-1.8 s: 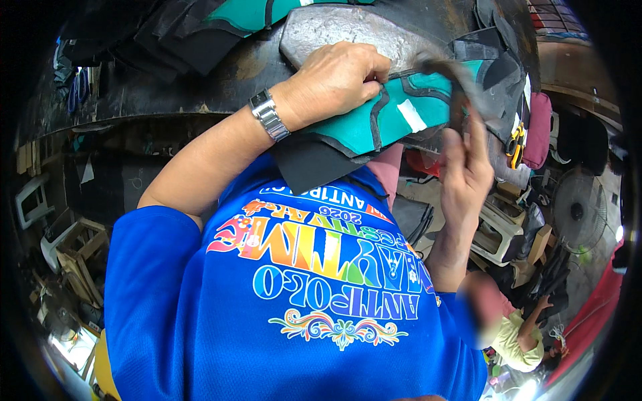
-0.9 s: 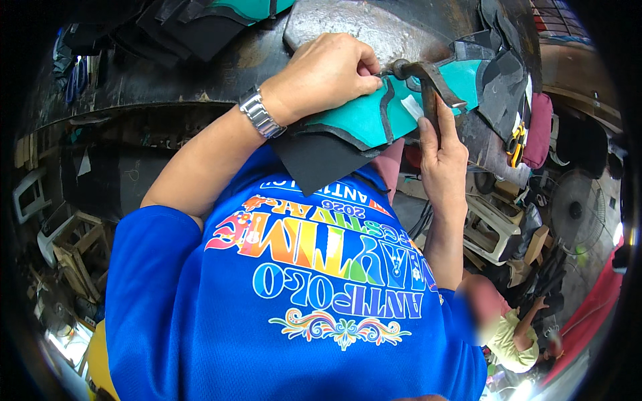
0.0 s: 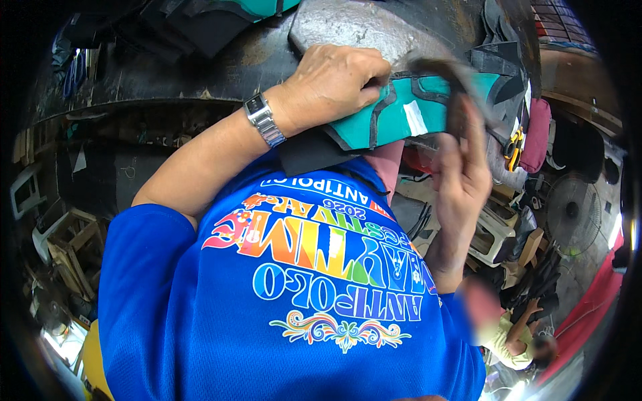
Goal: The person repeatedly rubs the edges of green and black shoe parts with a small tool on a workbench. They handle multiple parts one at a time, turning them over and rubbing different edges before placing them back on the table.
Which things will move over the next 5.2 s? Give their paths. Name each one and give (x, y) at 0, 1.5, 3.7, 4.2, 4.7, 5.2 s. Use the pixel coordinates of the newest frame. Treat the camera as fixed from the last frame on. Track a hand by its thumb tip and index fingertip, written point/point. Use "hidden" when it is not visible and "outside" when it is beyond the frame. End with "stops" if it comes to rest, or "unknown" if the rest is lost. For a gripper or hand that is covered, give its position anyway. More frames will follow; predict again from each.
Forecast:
claw hammer with wooden handle: (456, 105) (418, 108) (431, 82) (429, 83) (428, 84) (423, 88)
green and black shoe upper: (403, 112) (394, 114) (421, 77) (418, 83) stops
left hand: (376, 85)/(376, 79) (360, 92)/(354, 83) (387, 67)/(384, 62) (378, 69)/(375, 54) (380, 72)/(376, 61) (367, 72)/(362, 56)
right hand: (443, 137)/(462, 106) (409, 138)/(423, 109) (427, 103)/(442, 73) (422, 105)/(436, 81) (424, 108)/(443, 77) (419, 113)/(432, 85)

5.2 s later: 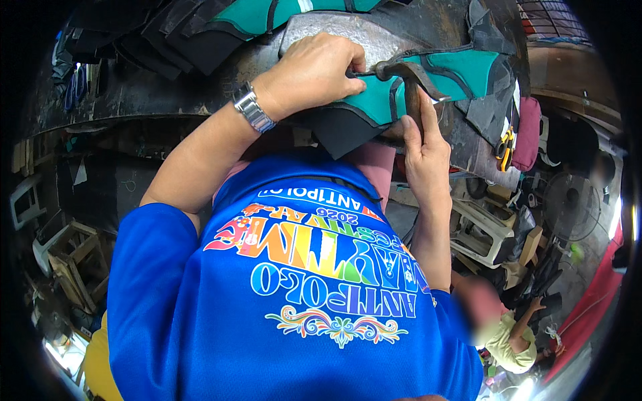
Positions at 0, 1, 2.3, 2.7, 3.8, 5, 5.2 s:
claw hammer with wooden handle: (412, 96) (410, 99) (430, 94) (424, 91) hidden (456, 131) (456, 131)
green and black shoe upper: (403, 92) (400, 93) (408, 92) (404, 93) (433, 100) hidden hidden
left hand: (357, 83)/(353, 68) (351, 82)/(340, 64) (347, 88)/(349, 67) (343, 87)/(345, 61) (404, 95)/(422, 62) unknown
right hand: (409, 121)/(421, 93) (403, 121)/(413, 95) (421, 121)/(436, 88) (416, 124)/(427, 96) (468, 120)/(480, 109) (461, 103)/(473, 89) (494, 84)/(505, 75)

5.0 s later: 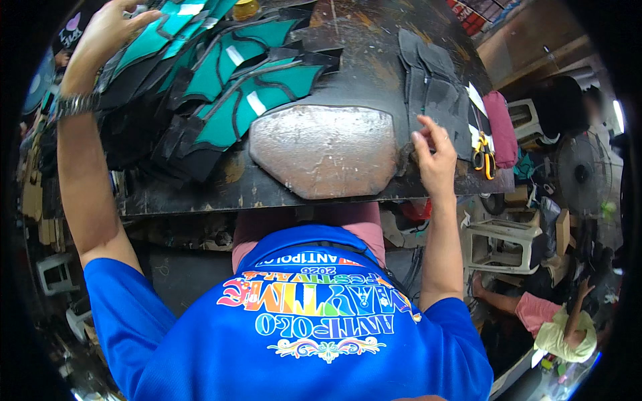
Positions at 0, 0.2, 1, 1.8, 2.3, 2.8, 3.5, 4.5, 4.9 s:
green and black shoe upper: (169, 25) (184, 14) (184, 14) (184, 14) (184, 14) (184, 14) hidden hidden hidden
green and black shoe upper: (413, 80) (413, 80) (413, 80) (413, 80) (420, 105) (316, 143) (320, 189) stops
green and black shoe upper with grey backing: (441, 95) (441, 95) (448, 87) (482, 107) (557, 188) (431, 115) stops
left hand: (168, 10)/(146, 9) (233, 21)/outside (406, 118)/(412, 107) (447, 101)/(442, 96) (419, 93)/(413, 95) (307, 175)/(302, 157) (343, 173)/(345, 139) (337, 148)/(340, 134) (335, 147)/(338, 135)
right hand: (416, 137)/(421, 119) (441, 102)/(448, 88) (469, 68)/(477, 61) (522, 103)/(525, 87) (591, 166)/(585, 175) (453, 108)/(456, 94) (395, 160)/(420, 117) (365, 156)/(353, 133) (367, 155)/(347, 128)

